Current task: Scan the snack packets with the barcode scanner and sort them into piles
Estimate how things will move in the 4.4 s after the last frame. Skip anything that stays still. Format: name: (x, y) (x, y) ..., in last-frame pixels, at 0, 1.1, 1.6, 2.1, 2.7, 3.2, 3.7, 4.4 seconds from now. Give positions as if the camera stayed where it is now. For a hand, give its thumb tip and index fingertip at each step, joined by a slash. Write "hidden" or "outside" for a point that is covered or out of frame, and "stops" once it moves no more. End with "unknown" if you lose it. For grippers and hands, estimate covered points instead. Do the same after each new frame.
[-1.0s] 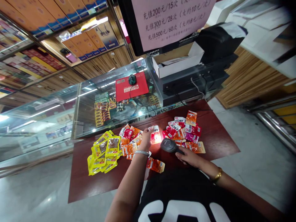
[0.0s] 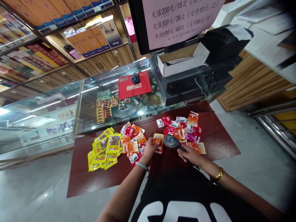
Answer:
gray barcode scanner: (172, 142) (161, 142) (163, 139) (163, 135) (161, 137) (157, 138) (159, 141) (158, 145)
orange snack packet: (158, 143) (171, 136) (171, 136) hidden hidden hidden hidden hidden
orange snack packet: hidden (141, 138) (149, 136) (154, 130) (152, 130) hidden hidden hidden
orange snack packet: hidden hidden hidden hidden (136, 131) (151, 132) (153, 130) (153, 130)
red and white snack packet: hidden hidden hidden hidden hidden hidden (146, 156) (145, 146)
left hand: (160, 143)/(156, 141) (141, 142)/(137, 136) (147, 134)/(146, 136) (154, 126)/(156, 128) (139, 140)/(136, 137) (150, 140)/(147, 137) (149, 146)/(148, 141) (142, 141)/(141, 142)
right hand: (177, 150)/(176, 151) (166, 149)/(168, 151) (167, 147)/(169, 148) (167, 142)/(166, 144) (165, 144)/(165, 146) (161, 145)/(160, 144) (163, 148)/(165, 150) (163, 151)/(162, 151)

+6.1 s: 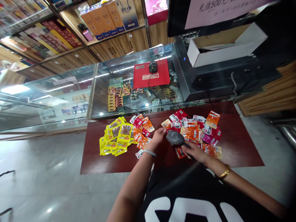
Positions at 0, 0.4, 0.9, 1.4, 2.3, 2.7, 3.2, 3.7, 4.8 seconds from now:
gray barcode scanner: (175, 138) (174, 137) (173, 136) (171, 137) (165, 137) (163, 137) (169, 134) (171, 140) (171, 137)
orange snack packet: (148, 125) (149, 125) (156, 134) (154, 133) (152, 132) hidden hidden hidden hidden
orange snack packet: hidden hidden hidden hidden (143, 129) (147, 131) (161, 132) (165, 131) hidden
orange snack packet: hidden hidden hidden hidden hidden hidden (149, 131) (149, 131) (157, 131)
left hand: (166, 131)/(168, 131) (147, 126)/(146, 119) (152, 127)/(149, 125) unknown
right hand: (181, 146)/(179, 147) (179, 146)/(179, 148) (179, 143)/(175, 142) (176, 145)/(174, 144) unknown

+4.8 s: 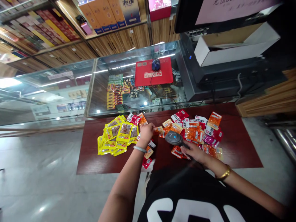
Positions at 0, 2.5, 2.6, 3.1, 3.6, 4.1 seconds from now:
gray barcode scanner: (174, 138) (170, 132) (171, 133) (170, 135) (171, 135) (168, 137)
red and white snack packet: (133, 119) (154, 129) (165, 126) hidden hidden hidden
orange snack packet: (142, 119) (142, 119) (142, 119) (150, 123) (162, 121) (177, 118)
left hand: (154, 128)/(154, 128) (154, 132)/(152, 129) (162, 131)/(161, 128) (151, 124)/(147, 123) (163, 124)/(161, 123) (145, 137)/(140, 134)
right hand: (180, 147)/(175, 144) (175, 140)/(173, 141) (176, 142)/(174, 142) (175, 144)/(174, 144) (176, 144)/(174, 143) (173, 146)/(172, 146)

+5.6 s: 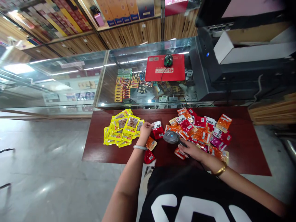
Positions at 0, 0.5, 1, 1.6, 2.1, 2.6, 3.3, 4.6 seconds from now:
gray barcode scanner: hidden hidden (166, 140) (172, 137) (175, 136) (174, 139) (174, 143) (164, 145)
red and white snack packet: (158, 129) (171, 123) (171, 117) stops
orange snack packet: (151, 144) (151, 144) (151, 142) (158, 132) (161, 134) (182, 129) hidden hidden
red and white snack packet: (149, 157) (149, 157) (149, 157) (149, 157) (149, 157) (150, 156) (160, 141) (142, 137)
left hand: (153, 124)/(151, 127) (161, 125)/(160, 124) (149, 142)/(145, 136) (157, 134)/(154, 133) (160, 134)/(160, 131) (150, 140)/(147, 138) (153, 138)/(151, 139) (151, 134)/(149, 130)

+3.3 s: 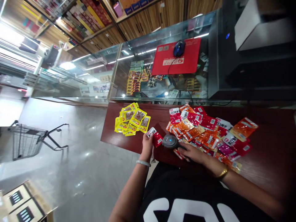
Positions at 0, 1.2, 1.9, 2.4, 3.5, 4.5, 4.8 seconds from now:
gray barcode scanner: (171, 142) (159, 142) (149, 132) (152, 133) (152, 134) (143, 135) (142, 135)
red and white snack packet: (155, 137) (124, 134) (124, 134) hidden hidden hidden hidden
yellow snack packet: (138, 117) (138, 117) (142, 121) hidden (151, 132) hidden hidden
yellow snack packet: (145, 123) (145, 123) (145, 123) (145, 123) (145, 128) (144, 130) (144, 130)
left hand: (152, 133)/(151, 133) (151, 129)/(151, 125) (139, 125)/(137, 123) unknown
right hand: (177, 149)/(176, 150) (159, 152)/(162, 151) (149, 141)/(153, 142) (152, 142)/(155, 142) (151, 143)/(155, 144) (143, 143)/(147, 141) (142, 143)/(146, 142)

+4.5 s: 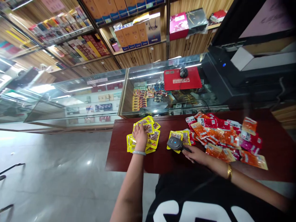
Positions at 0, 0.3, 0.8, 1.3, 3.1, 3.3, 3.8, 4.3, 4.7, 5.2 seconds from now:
gray barcode scanner: (175, 144) (177, 144) (178, 142) (175, 142) (173, 144) (176, 141) (178, 136) (177, 133) (177, 135) (180, 133)
yellow snack packet: (148, 128) (151, 131) (164, 136) (181, 134) hidden hidden hidden hidden hidden hidden
yellow snack packet: hidden hidden (153, 134) (157, 137) (177, 136) hidden hidden hidden hidden hidden
yellow snack packet: hidden hidden hidden hidden (151, 142) (160, 141) (175, 125) hidden hidden hidden
yellow snack packet: hidden hidden (145, 123) (145, 123) (145, 123) (145, 123) (148, 119) (174, 114) stops
yellow snack packet: hidden hidden hidden hidden hidden hidden hidden (151, 130) (165, 125) (166, 124)
left hand: (146, 131)/(142, 125) (150, 135)/(145, 131) (164, 142)/(160, 139) (156, 142)/(151, 138) (150, 145)/(147, 143) (157, 145)/(155, 144) (151, 126)/(149, 123) (148, 124)/(148, 125) (161, 123)/(160, 125) (153, 123)/(149, 123)
right hand: (182, 151)/(179, 151) (183, 151)/(181, 151) (185, 149)/(180, 148) (182, 150)/(180, 151) (181, 151)/(179, 152) (183, 148)/(179, 149) (184, 143)/(181, 145) (183, 139)/(179, 141) (183, 141)/(179, 141) (185, 140)/(185, 144)

